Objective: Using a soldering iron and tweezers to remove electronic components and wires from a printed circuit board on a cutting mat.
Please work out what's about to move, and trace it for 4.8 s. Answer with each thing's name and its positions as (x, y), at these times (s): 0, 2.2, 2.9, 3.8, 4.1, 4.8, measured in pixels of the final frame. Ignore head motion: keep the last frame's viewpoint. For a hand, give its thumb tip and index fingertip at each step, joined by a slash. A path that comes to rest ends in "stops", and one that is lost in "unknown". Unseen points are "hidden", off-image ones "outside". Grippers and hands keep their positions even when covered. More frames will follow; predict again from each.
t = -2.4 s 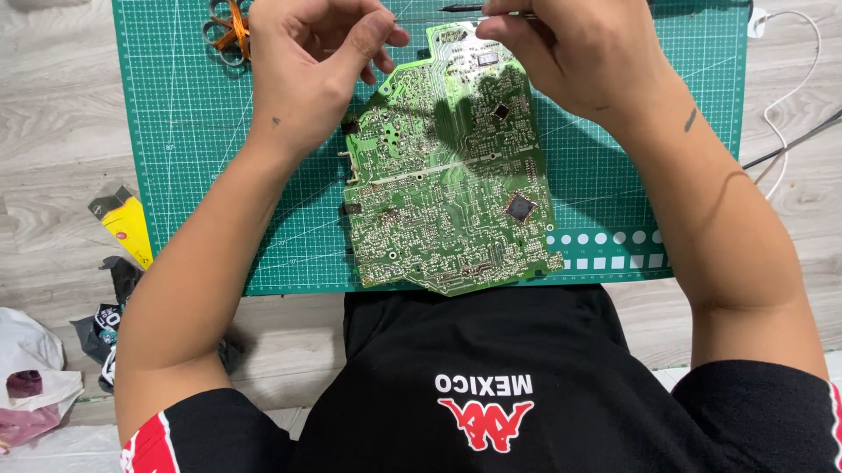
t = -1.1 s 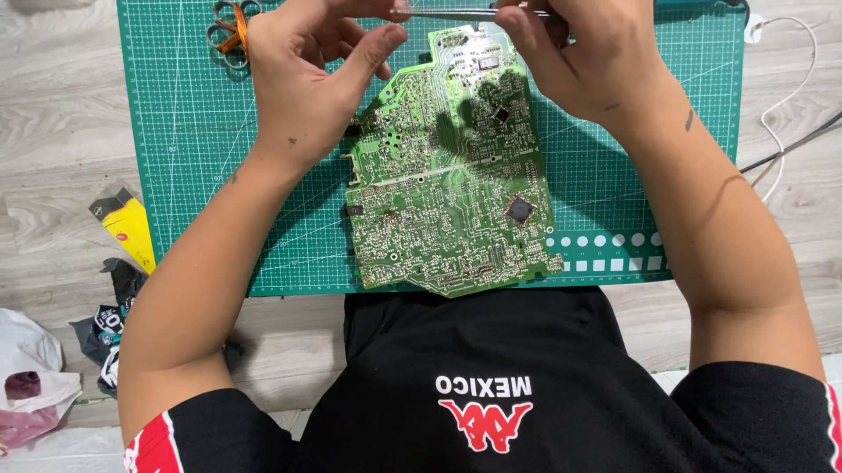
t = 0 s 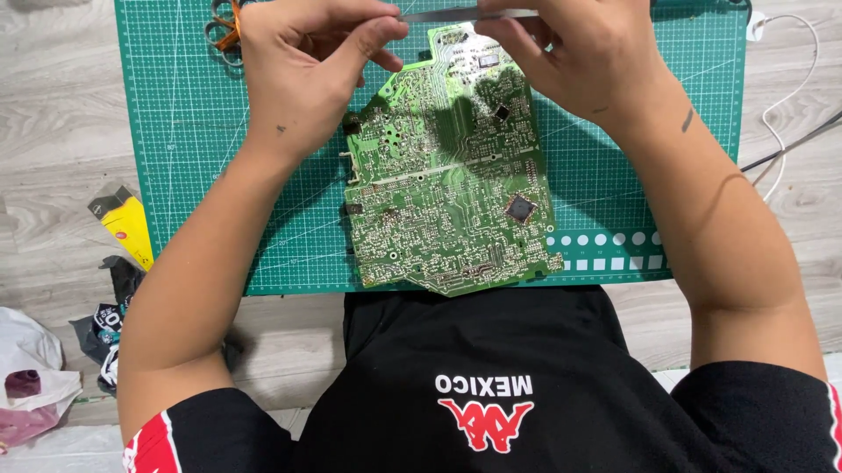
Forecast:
metal tweezers: (474, 13) hidden hidden hidden (470, 24) (439, 17)

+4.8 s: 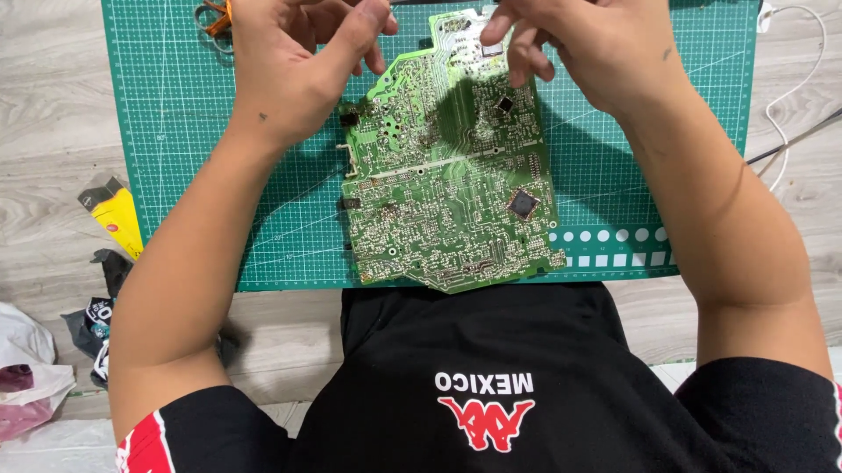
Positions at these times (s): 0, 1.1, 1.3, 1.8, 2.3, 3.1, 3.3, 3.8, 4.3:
metal tweezers: (441, 1) (444, 200) (445, 201) (488, 85) (519, 69) (514, 85) (519, 93) (534, 123) (545, 138)
left hand: (380, 5)/outside (373, 5)/(385, 40) (374, 6)/(386, 39) outside/(385, 24) outside/(388, 21) (399, 29)/(397, 13) (404, 36)/(403, 26) (400, 52)/(402, 44) (401, 51)/(404, 48)
right hand: outside/(494, 38) (441, 216)/(430, 217) (442, 217)/(430, 220) (474, 84)/(469, 84) (500, 53)/(509, 79) (485, 93)/(498, 105) (482, 105)/(504, 115) (495, 152)/(515, 138) (515, 162)/(516, 151)

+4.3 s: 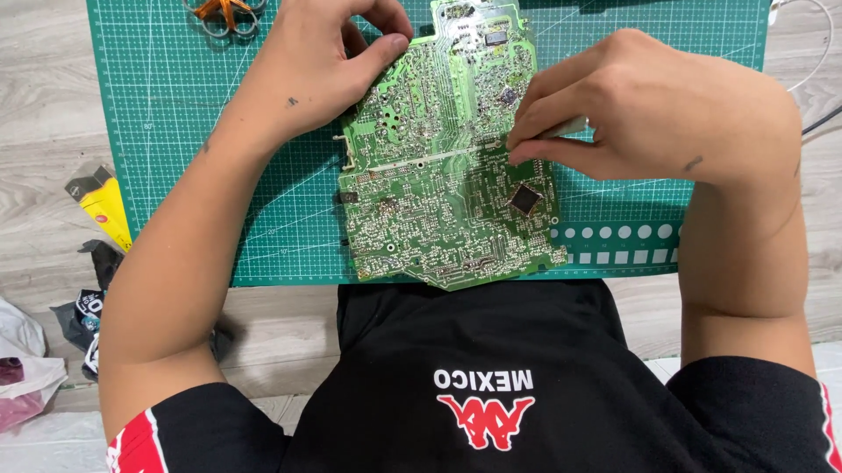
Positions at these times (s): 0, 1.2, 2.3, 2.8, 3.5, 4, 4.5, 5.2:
metal tweezers: (550, 133) (539, 118) (546, 103) (521, 112) (527, 122) (527, 110) stops
left hand: (401, 39)/(404, 36) (401, 37)/(405, 39) outside (411, 29)/(413, 19) (409, 22)/(412, 19) (408, 25)/(411, 19) (410, 19)/(409, 17) (425, 41)/(422, 42)
right hand: (519, 157)/(520, 146) (518, 139)/(511, 151) (513, 114)/(520, 115) (489, 135)/(496, 131) (513, 144)/(505, 139) (520, 115)/(498, 129) (516, 126)/(509, 127) (507, 140)/(507, 138)

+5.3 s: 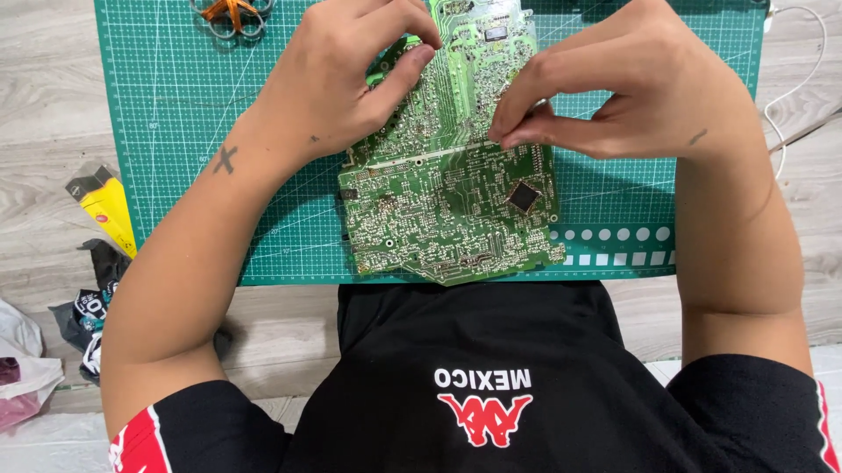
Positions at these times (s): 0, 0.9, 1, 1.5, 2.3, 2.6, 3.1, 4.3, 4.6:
metal tweezers: (531, 113) (563, 76) (560, 70) (528, 57) (466, 31) (469, 44) (472, 47) (473, 34) (475, 33)
left hand: (429, 47)/(425, 47) (449, 103)/(438, 78) (451, 104)/(441, 81) (471, 147)/(463, 131) (420, 34)/(410, 31) (424, 35)/(417, 39) (427, 32)/(418, 46) (420, 28)/(409, 42) (419, 28)/(410, 42)
right hand: (508, 133)/(505, 134) (539, 46)/(537, 52) (542, 43)/(539, 48) (575, 0)/(546, 5) (481, 23)/(461, 19) (471, 41)/(449, 29) (482, 36)/(449, 42) (469, 47)/(470, 30) (475, 38)/(470, 29)

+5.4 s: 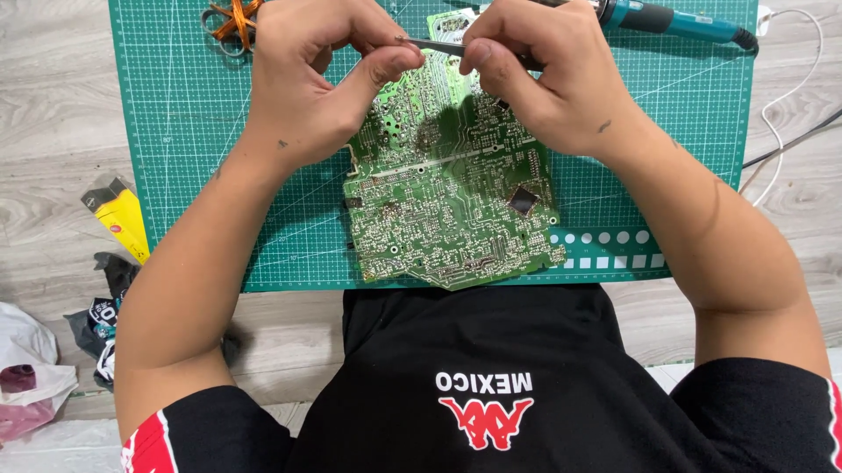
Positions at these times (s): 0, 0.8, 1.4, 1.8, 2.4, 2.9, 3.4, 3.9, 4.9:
metal tweezers: (471, 51) (478, 46) (501, 12) (485, 31) (480, 39) (479, 45) (475, 44) (475, 49) (469, 65)
tiny electronic component: (400, 39) (399, 35) (407, 20) (411, 11) (408, 24) (406, 33) (405, 30) (405, 29) (403, 44)
left hand: (421, 48)/(409, 60) (417, 47)/(412, 56) (418, 46)/(418, 57) (399, 39)/(414, 33) (408, 36)/(412, 39) (408, 38)/(412, 40) (409, 34)/(411, 39) (409, 34)/(414, 22) (408, 32)/(409, 41)
right hand: (473, 46)/(468, 69) (454, 53)/(473, 57) (492, 27)/(538, 46) (469, 37)/(491, 43) (462, 46)/(489, 49) (460, 54)/(477, 55) (463, 55)/(478, 55) (462, 61)/(469, 58) (468, 71)/(468, 62)

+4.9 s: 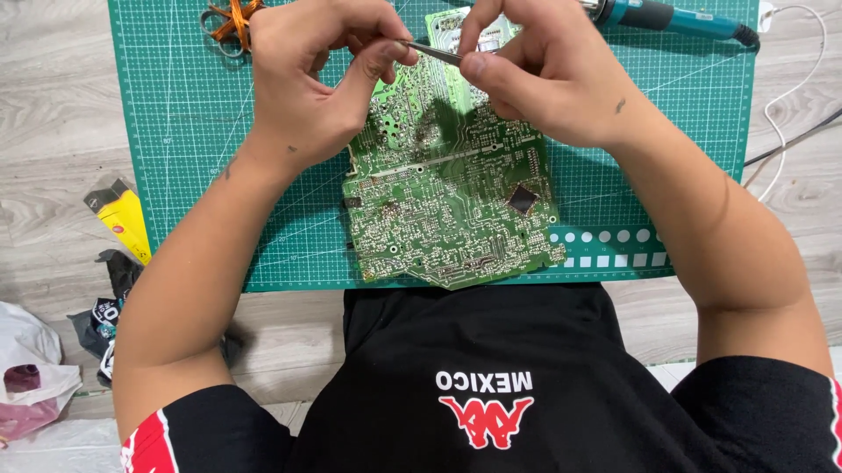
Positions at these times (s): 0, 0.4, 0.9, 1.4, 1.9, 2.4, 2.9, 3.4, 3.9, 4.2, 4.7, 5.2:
metal tweezers: (467, 63) (477, 41) (472, 39) (470, 39) (475, 37) (475, 44) (473, 48) (469, 47) (478, 16) (469, 34) (465, 43) (462, 48)
tiny electronic component: (400, 42) (398, 25) (396, 20) (396, 20) (404, 19) (402, 21) (402, 22) (399, 19) (404, 9) (407, 3) (403, 17) (401, 25)
left hand: (404, 30)/(406, 39) (399, 25)/(404, 26) (399, 22)/(402, 16) (399, 24)/(403, 21) (403, 25)/(404, 21) (404, 26)/(403, 21) (405, 31)/(403, 22) (400, 26)/(400, 34) (401, 26)/(402, 36) (389, 14)/(403, 20) (399, 23)/(405, 32) (403, 34)/(399, 41)
right hand: (466, 69)/(466, 59) (468, 48)/(485, 35) (470, 45)/(486, 24) (485, 42)/(485, 39) (480, 30)/(481, 20) (465, 54)/(479, 37) (468, 56)/(477, 39) (466, 50)/(472, 34) (481, 26)/(487, 9) (468, 47)/(478, 27) (466, 56)/(476, 39) (462, 60)/(472, 40)

